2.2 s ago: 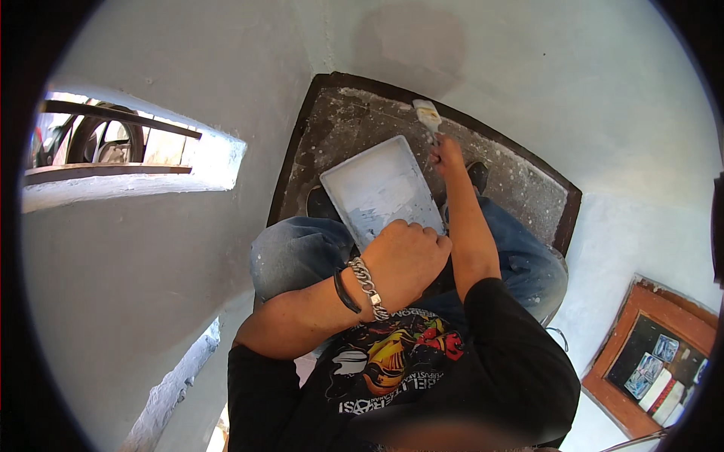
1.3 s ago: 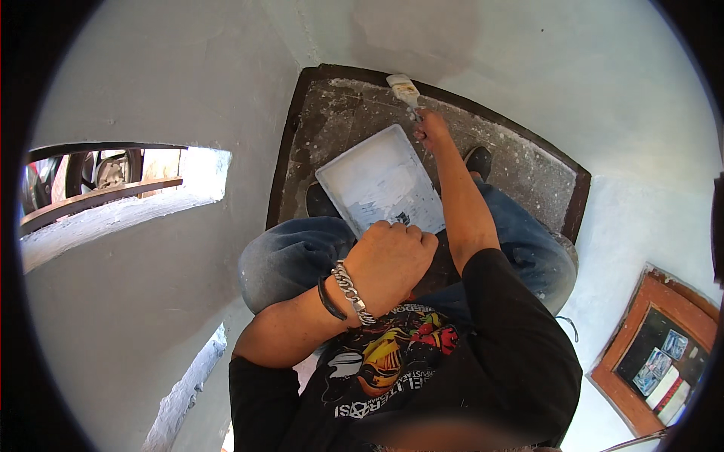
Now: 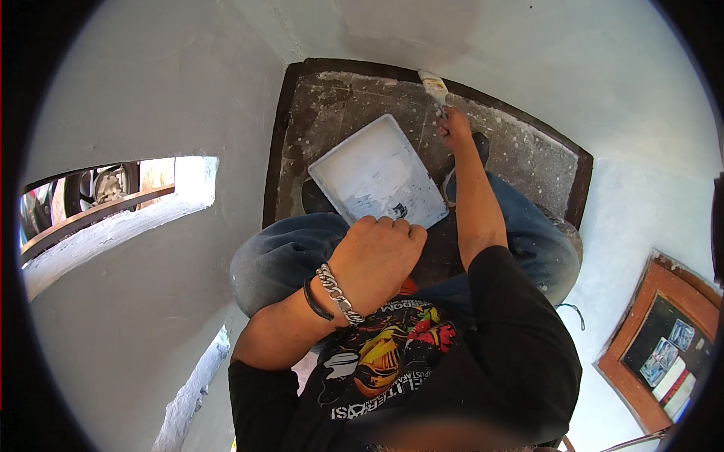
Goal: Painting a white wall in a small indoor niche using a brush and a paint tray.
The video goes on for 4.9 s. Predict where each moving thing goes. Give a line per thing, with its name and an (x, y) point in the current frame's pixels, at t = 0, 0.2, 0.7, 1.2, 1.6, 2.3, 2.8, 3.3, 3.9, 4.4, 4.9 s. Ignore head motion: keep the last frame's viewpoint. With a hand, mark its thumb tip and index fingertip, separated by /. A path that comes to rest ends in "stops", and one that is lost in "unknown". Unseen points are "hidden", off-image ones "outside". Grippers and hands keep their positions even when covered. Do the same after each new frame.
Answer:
flat white paintbrush: (437, 90) (449, 93) (458, 101) (444, 82) (440, 109) (402, 82) (420, 83) (443, 83) (444, 86) (453, 80) (428, 177)
left hand: (402, 260)/(407, 240) (403, 259)/(408, 240) (409, 262)/(415, 245) (406, 271)/(413, 251) (444, 324)/(449, 306) (435, 314)/(435, 295) (435, 313)/(437, 292) (435, 309)/(437, 289) (434, 311)/(439, 291) (430, 309)/(437, 289) (433, 316)/(435, 305)
right hand: (444, 105)/(441, 107) (453, 107)/(450, 108) (464, 117)/(461, 118) (450, 92)/(447, 94) (447, 123)/(445, 125) (417, 95)/(412, 96) (431, 97)/(429, 100) (455, 102)/(449, 103) (454, 102)/(451, 103) (462, 92)/(458, 92) (437, 190)/(441, 183)

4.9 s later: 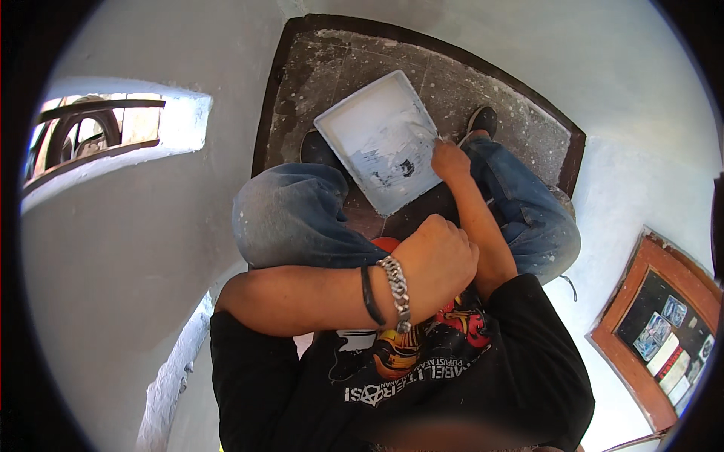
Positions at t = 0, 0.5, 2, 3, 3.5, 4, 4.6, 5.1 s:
flat white paintbrush: (427, 137) (381, 151) (410, 123) outside outside (373, 2) (412, 29) (420, 17)
left hand: (448, 267)/(449, 255) (442, 253)/(442, 242) (416, 257)/(419, 246) (509, 177)/(495, 157) (543, 195)/(525, 183) (544, 215)/(530, 206) (538, 216)/(530, 211) (537, 212)/(534, 201)
right hand: (435, 149)/(439, 144) (388, 167)/(392, 161) (430, 132)/(424, 143) outside outside/(368, 1) (371, 23)/(367, 30) (412, 32)/(406, 38) (419, 24)/(413, 29)

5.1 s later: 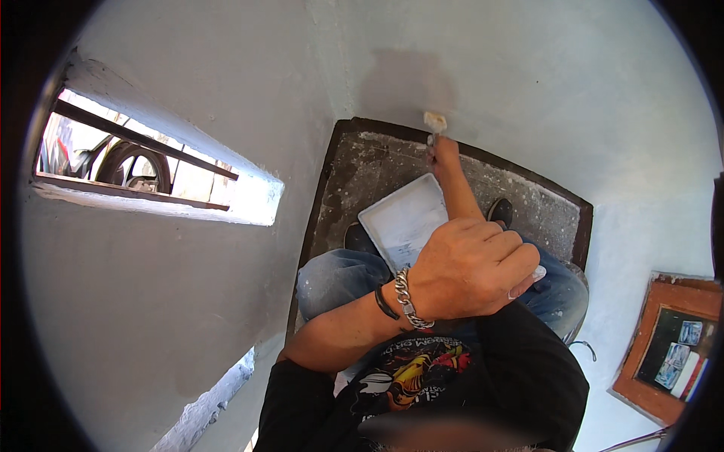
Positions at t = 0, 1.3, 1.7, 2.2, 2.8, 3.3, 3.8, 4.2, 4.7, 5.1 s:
flat white paintbrush: (437, 125) (425, 117) (434, 123) (454, 132) (420, 77) (395, 70) (394, 115) outside (408, 188) (446, 215)
left hand: (521, 272)/(515, 264) (508, 275)/(502, 267) (516, 274)/(505, 267) (517, 277)/(508, 267) (515, 281)/(509, 273) (514, 272)/(506, 259) (523, 277)/(509, 261) (507, 300)/(497, 279) (513, 315)/(508, 301) (502, 336)/(512, 328)
right hand: (436, 132)/(431, 137) (444, 132)/(438, 137) (441, 140)/(434, 142) (442, 146)/(437, 150) (423, 104)/(415, 112) (393, 88)/(388, 95) (394, 122)/(393, 130) (369, 26)/(373, 38) (423, 208)/(421, 207) (453, 228)/(458, 221)

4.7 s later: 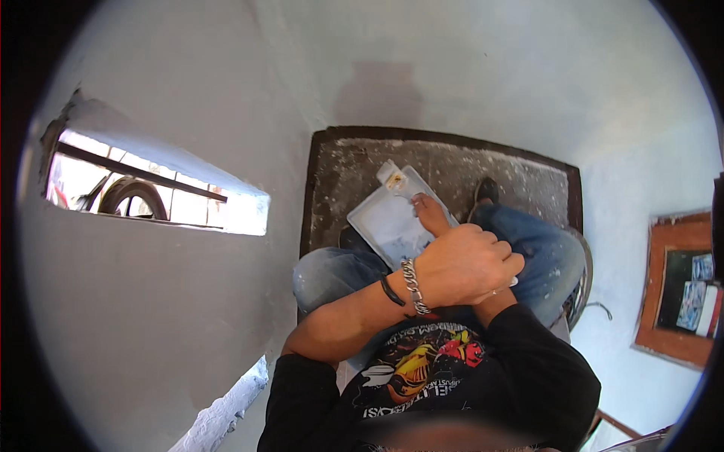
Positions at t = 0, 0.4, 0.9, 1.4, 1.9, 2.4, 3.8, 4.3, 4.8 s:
flat white paintbrush: (397, 183) (439, 204) (424, 210) (418, 227) (425, 233) (431, 220) (468, 146) (469, 129) (454, 125)
left hand: (507, 278)/(499, 264) (505, 306)/(514, 296) (501, 299)/(502, 292) (490, 297)/(495, 289) (485, 296)/(489, 286) unknown
right hand: (414, 199)/(412, 199) (447, 215)/(452, 208) (430, 227)/(432, 219) (432, 232)/(431, 235) (437, 236)/(436, 247) (442, 230)/(445, 240) (467, 158)/(468, 168) (474, 145)/(473, 155) (460, 134)/(460, 145)

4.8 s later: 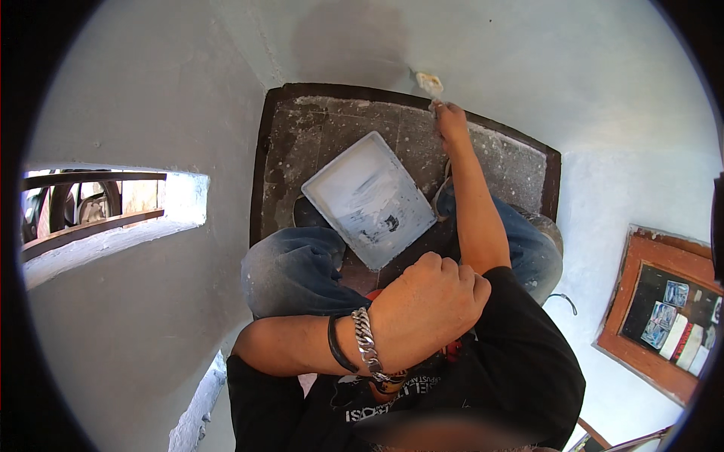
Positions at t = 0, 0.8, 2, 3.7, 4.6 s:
flat white paintbrush: (432, 87) (449, 110) (424, 119) (449, 116) (465, 123)
right hand: (438, 99)/(436, 111) (454, 125)/(449, 133) (431, 133)/(428, 138) (450, 128)/(448, 134) (467, 134)/(465, 140)

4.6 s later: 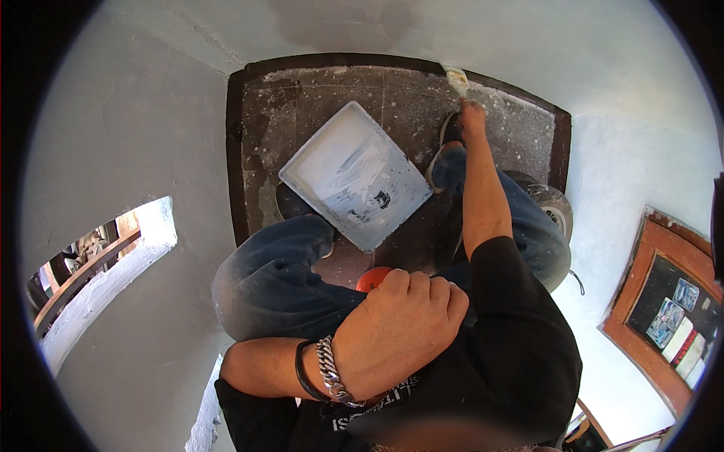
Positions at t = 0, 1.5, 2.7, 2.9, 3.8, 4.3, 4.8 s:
flat white paintbrush: (458, 84) (471, 88) (442, 81) (430, 80) (388, 72) (365, 72) (453, 90)
left hand: (426, 318)/(439, 295) (415, 312)/(426, 294) (402, 316)/(412, 302) (397, 317)/(407, 303) (359, 296)/(363, 274) (372, 364)/(372, 335) outside
right hand: (461, 96)/(459, 103) (458, 103)/(459, 104) (428, 94)/(430, 95) (419, 92)/(420, 93) (376, 88)/(378, 90) (358, 89)/(359, 92) (447, 105)/(445, 107)

